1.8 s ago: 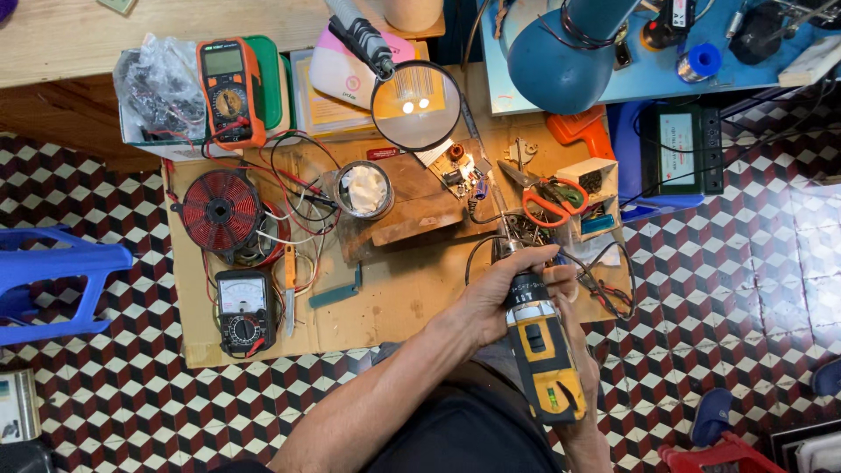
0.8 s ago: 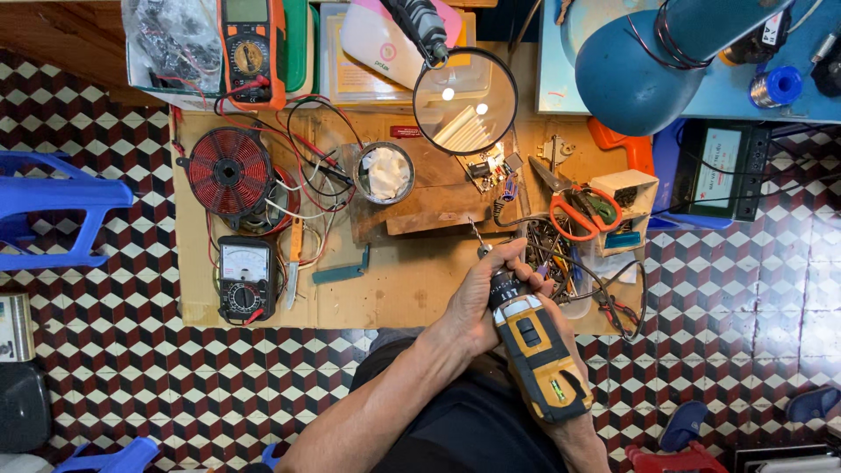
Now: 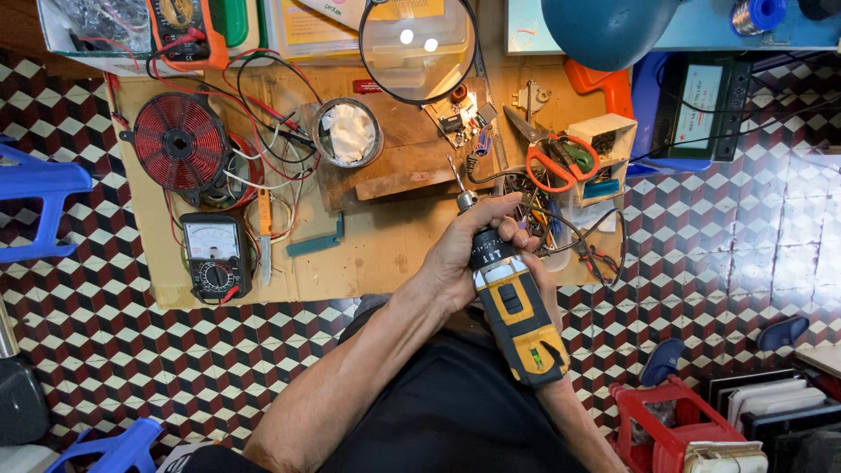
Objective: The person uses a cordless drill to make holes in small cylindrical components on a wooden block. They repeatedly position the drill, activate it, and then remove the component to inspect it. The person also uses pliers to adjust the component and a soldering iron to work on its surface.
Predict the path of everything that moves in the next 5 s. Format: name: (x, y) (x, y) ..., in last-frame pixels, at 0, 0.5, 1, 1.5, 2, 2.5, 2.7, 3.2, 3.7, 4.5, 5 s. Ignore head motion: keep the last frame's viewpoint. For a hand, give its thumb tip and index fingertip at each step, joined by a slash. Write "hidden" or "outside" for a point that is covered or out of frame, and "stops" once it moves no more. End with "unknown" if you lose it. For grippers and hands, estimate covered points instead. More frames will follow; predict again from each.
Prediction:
yellow and black cordless drill: (513, 305) (505, 292) (517, 270) (514, 247) (505, 234) (500, 230) (505, 228) (498, 226) (488, 222) stops
left hand: (512, 196)/(506, 210) (453, 266)/(433, 222) (424, 242)/(408, 212) (418, 185)/(416, 176) (418, 181)/(416, 174) (417, 179)/(425, 170) (421, 189)/(412, 160) (424, 195)/(420, 172) stops
right hand: (486, 298)/(520, 250) (487, 297)/(509, 252) (500, 311)/(498, 292) (495, 287)/(497, 270) (484, 272)/(486, 260) (475, 265)/(479, 257) (479, 264)/(484, 255) (472, 262)/(477, 254) (466, 256)/(466, 254) stops

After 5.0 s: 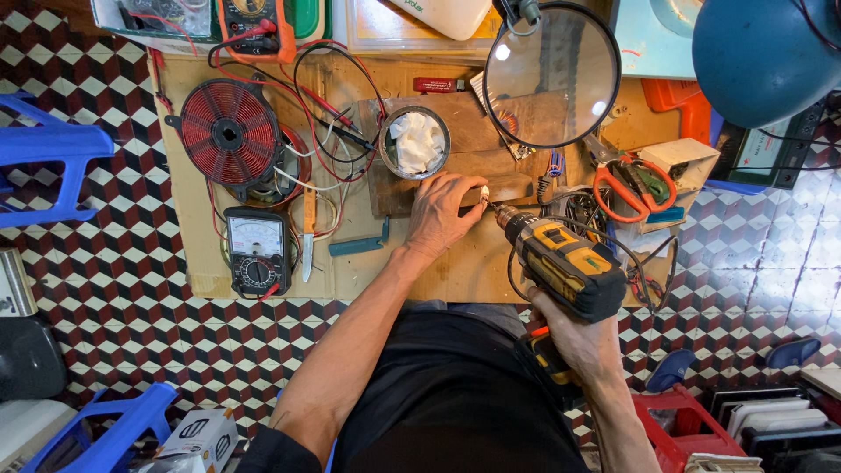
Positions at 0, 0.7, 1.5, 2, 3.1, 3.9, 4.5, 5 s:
yellow and black cordless drill: (562, 256) (563, 258) (546, 246) (541, 253) (510, 286) (499, 278) (507, 279) (540, 268)
right hand: (532, 292)/(531, 286) (533, 291)/(531, 287) (521, 273)/(525, 261) (520, 290)/(523, 270) (503, 315)/(540, 248) (491, 316)/(531, 241) (494, 314)/(533, 242) (518, 303)/(525, 279)

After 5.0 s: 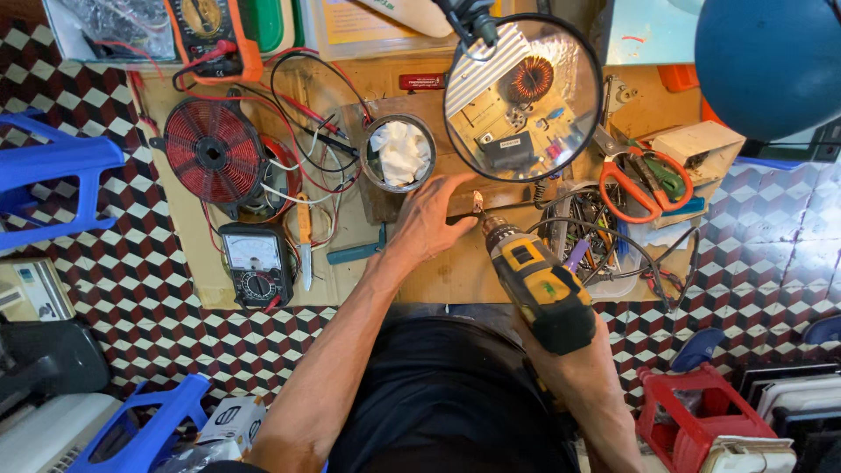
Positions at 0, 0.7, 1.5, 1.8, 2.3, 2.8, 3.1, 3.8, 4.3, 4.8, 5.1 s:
yellow and black cordless drill: (536, 279) (552, 261) (544, 250) (551, 247) (560, 272) (561, 269) (561, 268) (526, 252) stops
right hand: (513, 317)/(521, 291) (526, 306)/(525, 285) (521, 288)/(523, 273) (525, 289)/(527, 270) (529, 311)/(522, 290) (531, 308)/(523, 286) (528, 307)/(523, 288) (508, 286)/(510, 267) (505, 285)/(507, 263) (507, 288)/(510, 273) (510, 286)/(511, 274)

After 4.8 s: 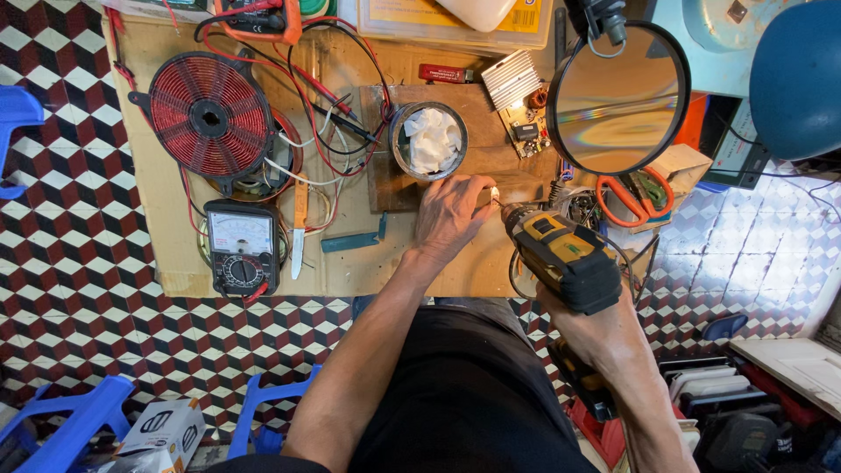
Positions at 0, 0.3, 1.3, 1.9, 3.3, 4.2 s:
yellow and black cordless drill: (561, 254) (565, 252) (566, 253) (561, 256) (553, 258) (546, 261)

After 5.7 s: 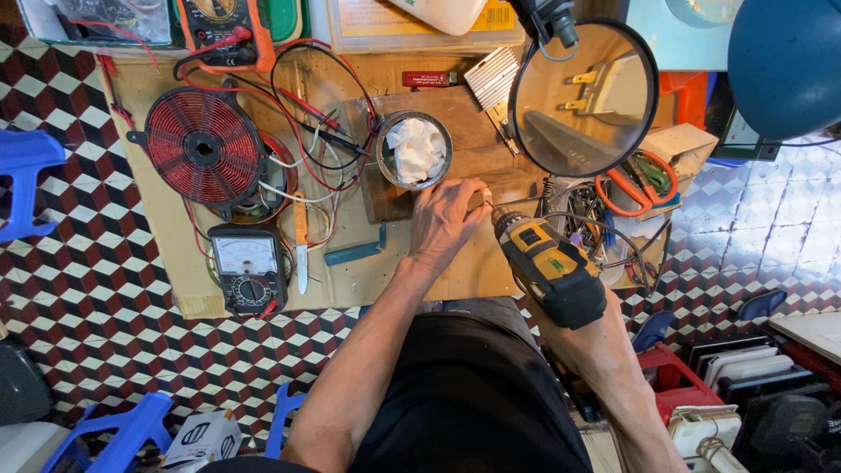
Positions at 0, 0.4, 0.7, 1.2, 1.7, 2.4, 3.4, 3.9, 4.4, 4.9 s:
yellow and black cordless drill: (548, 263) (559, 264) (552, 268) (550, 268) (531, 269) (530, 267) (497, 265) (502, 261) (508, 260) (520, 261)
small cylindrical metal component: (486, 196) (488, 197) (486, 199) (482, 205) (475, 201) (472, 200) stops
left hand: (487, 210)/(479, 189) (488, 209)/(480, 191) (490, 210)/(476, 191) (478, 199)/(473, 192) (474, 195)/(465, 193) (470, 193)/(462, 192) (464, 188)/(455, 186) stops
right hand: (529, 302)/(531, 282) (529, 297)/(530, 280) (532, 304)/(537, 305) (528, 297)/(531, 274) (511, 300)/(517, 288) (506, 299)/(512, 281) (471, 294)/(482, 297) (482, 294)/(512, 238) (492, 303)/(515, 229) (488, 287)/(498, 273)

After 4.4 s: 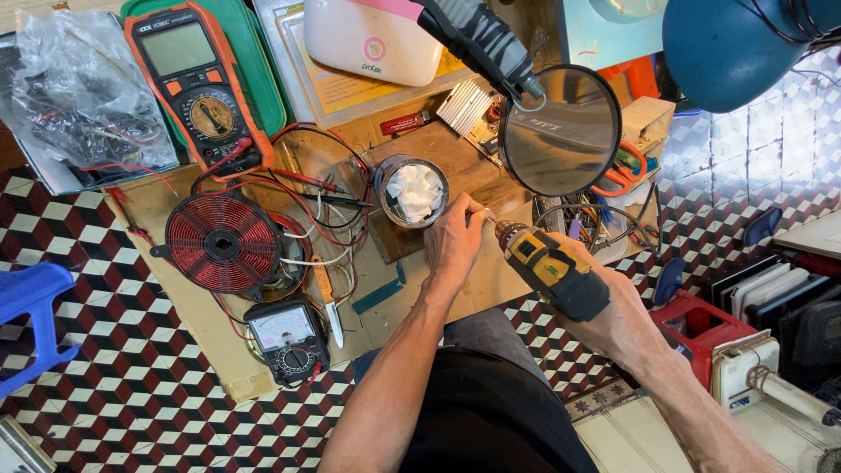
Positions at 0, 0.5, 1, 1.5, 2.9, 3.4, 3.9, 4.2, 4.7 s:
yellow and black cordless drill: (551, 267) (560, 263) (549, 263) (546, 269) (552, 260) (552, 257) (551, 256) (556, 252) (579, 252)
right hand: (550, 308)/(547, 238) (540, 295)/(543, 279) (548, 300)/(557, 281) (537, 300)/(544, 252) (549, 293)/(554, 281) (550, 288)/(559, 275) (549, 288)/(557, 282) (549, 288)/(552, 268) (575, 283)/(573, 247)

